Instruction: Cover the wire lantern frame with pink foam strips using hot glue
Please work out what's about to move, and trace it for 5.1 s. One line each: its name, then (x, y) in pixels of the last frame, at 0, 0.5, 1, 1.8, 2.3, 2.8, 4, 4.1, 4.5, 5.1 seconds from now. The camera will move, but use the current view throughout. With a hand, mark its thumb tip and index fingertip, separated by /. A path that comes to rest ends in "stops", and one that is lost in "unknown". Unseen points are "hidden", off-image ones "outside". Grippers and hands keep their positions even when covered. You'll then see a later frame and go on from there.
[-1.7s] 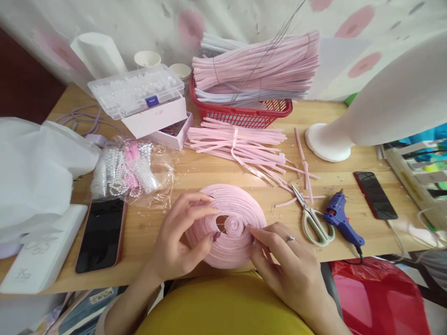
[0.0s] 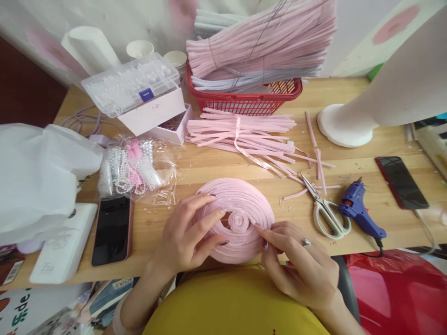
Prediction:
pink strip-covered wire lantern: (233, 221) (233, 226) (226, 214) (243, 200) (245, 198) (249, 198) (245, 202) (245, 202) (249, 202) (253, 204)
single pink foam strip: (254, 228) (258, 234) (257, 237) (262, 188) (264, 192) (265, 189) (263, 187) (263, 187) (264, 187) (302, 181)
left hand: (219, 233)/(225, 211) (222, 231)/(206, 201) (231, 236)/(201, 204) (231, 212)/(235, 185) (223, 198)/(233, 177) (233, 213)/(242, 187) (225, 198)/(230, 188) (224, 198)/(230, 188) (235, 208)/(245, 186) (249, 226)/(243, 190)
right hand: (268, 241)/(256, 234) (270, 241)/(256, 231) (261, 204)/(249, 205) (271, 187)/(259, 185) (273, 193)/(262, 188) (274, 190)/(262, 184) (271, 187)/(258, 184) (272, 187)/(257, 184) (272, 188)/(258, 183) (294, 164)/(287, 169)

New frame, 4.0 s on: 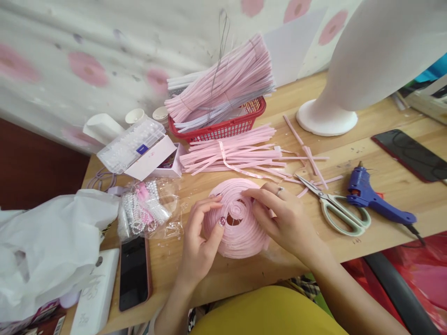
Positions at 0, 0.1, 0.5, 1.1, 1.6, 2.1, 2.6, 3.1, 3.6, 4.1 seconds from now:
pink strip-covered wire lantern: (236, 219) (235, 219) (237, 219) (243, 219) (253, 232) stops
single pink foam strip: (248, 201) (248, 201) (249, 201) (277, 188) (250, 180) (246, 186) stops
left hand: (219, 219)/(221, 209) (218, 219)/(220, 208) (225, 228)/(231, 204) (242, 242)/(233, 208) (232, 236)/(242, 222) (235, 235)/(242, 220) (234, 240)/(239, 205) (239, 241)/(243, 221) (244, 246)/(242, 223) (246, 244)/(246, 222)
right hand: (255, 199)/(243, 200) (256, 200)/(242, 199) (256, 200)/(243, 199) (264, 175)/(263, 180) (245, 179)/(244, 186) (248, 176)/(243, 185) (242, 176)/(247, 189) stops

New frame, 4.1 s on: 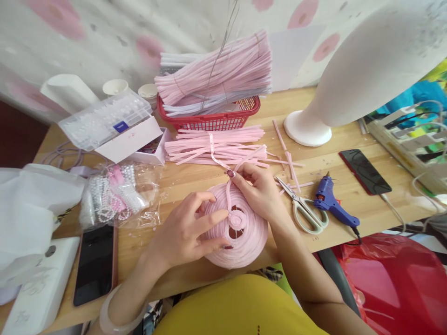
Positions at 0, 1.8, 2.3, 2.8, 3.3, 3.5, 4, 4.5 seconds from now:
pink strip-covered wire lantern: (233, 226) (229, 226) (232, 228) (211, 229) (198, 240) (195, 244) stops
blue hot glue gun: (334, 204) (334, 204) (327, 195) (309, 202) (269, 216) (234, 228) (216, 221) (208, 220)
single pink foam strip: (230, 179) (259, 197) (274, 190) (236, 174) (195, 174) (192, 176) stops
left hand: (225, 237)/(227, 216) (254, 197)/(263, 184) (272, 196)/(266, 198) (233, 179)/(230, 180) (194, 178)/(194, 186) (190, 186)/(191, 192) stops
right hand: (229, 171)/(236, 185) (340, 213)/(347, 208) (329, 209)/(332, 198) unknown

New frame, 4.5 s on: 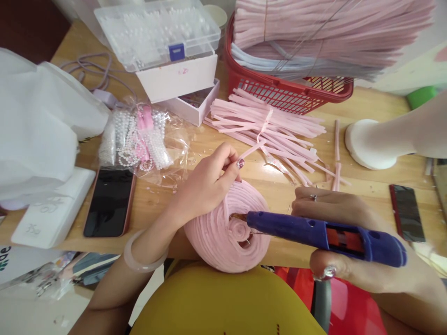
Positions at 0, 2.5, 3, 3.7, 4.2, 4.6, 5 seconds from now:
blue hot glue gun: (323, 235) (361, 226) stops
single pink foam strip: (244, 155) (249, 200) (287, 266) (297, 293) (294, 303) (292, 300) (295, 303)
left hand: (239, 163)/(237, 172) (272, 164)/(272, 165) (224, 212)/(230, 192) (223, 215)/(231, 195) (221, 216)/(233, 203) (224, 215)/(236, 202) (221, 216)/(233, 205)
right hand: (317, 266)/(329, 249) (260, 201)/(247, 203) (252, 208)/(257, 219) (268, 231)/(252, 220) (261, 235)/(248, 225) (264, 234)/(249, 222) (267, 241)/(253, 227)

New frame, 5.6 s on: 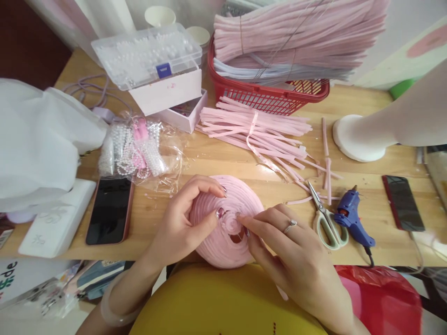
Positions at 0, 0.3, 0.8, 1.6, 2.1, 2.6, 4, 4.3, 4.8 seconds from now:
pink strip-covered wire lantern: (226, 222) (228, 224) (230, 225) (232, 228) (230, 227) (228, 230) (252, 238) stops
single pink foam strip: (282, 292) (284, 295) (287, 299) (246, 224) (283, 299) (278, 298) (261, 214) (259, 212) (250, 212)
left hand: (216, 209)/(221, 200) (217, 208)/(220, 198) (217, 205)/(222, 197) (228, 201)/(242, 197) (218, 204)/(225, 189) (216, 204)/(222, 199) (225, 226)/(239, 227) (224, 227)/(239, 227) (228, 230)/(240, 229)
right hand: (251, 233)/(239, 222) (251, 232)/(238, 220) (255, 234)/(241, 220) (253, 232)/(239, 223) (255, 231)/(240, 224) (258, 240)/(243, 223) (294, 226)/(267, 218) (296, 218)/(268, 213) (281, 220)/(256, 212)

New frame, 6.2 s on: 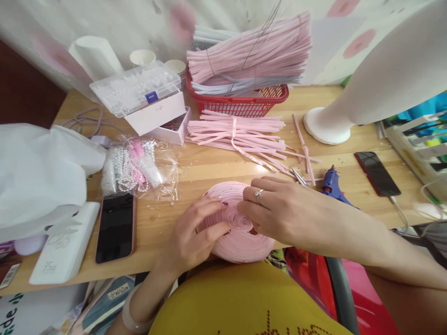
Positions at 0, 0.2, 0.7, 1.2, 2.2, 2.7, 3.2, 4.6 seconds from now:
single pink foam strip: (233, 208) (232, 209) (237, 208) (236, 207) (241, 211) (249, 207) (261, 197) (280, 187)
left hand: (218, 228)/(231, 227) (220, 227)/(232, 224) (222, 227)/(233, 225) (220, 227)/(235, 224) (222, 223)/(235, 221) (226, 223)/(234, 221) (225, 225)/(235, 222) (221, 222)/(223, 219)
right hand: (255, 211)/(259, 224) (251, 213)/(253, 220) (258, 212)/(253, 219) (259, 209)/(258, 219) (260, 217)/(248, 214) (269, 212)/(250, 210) (273, 199)/(257, 193) (284, 185)/(279, 165)

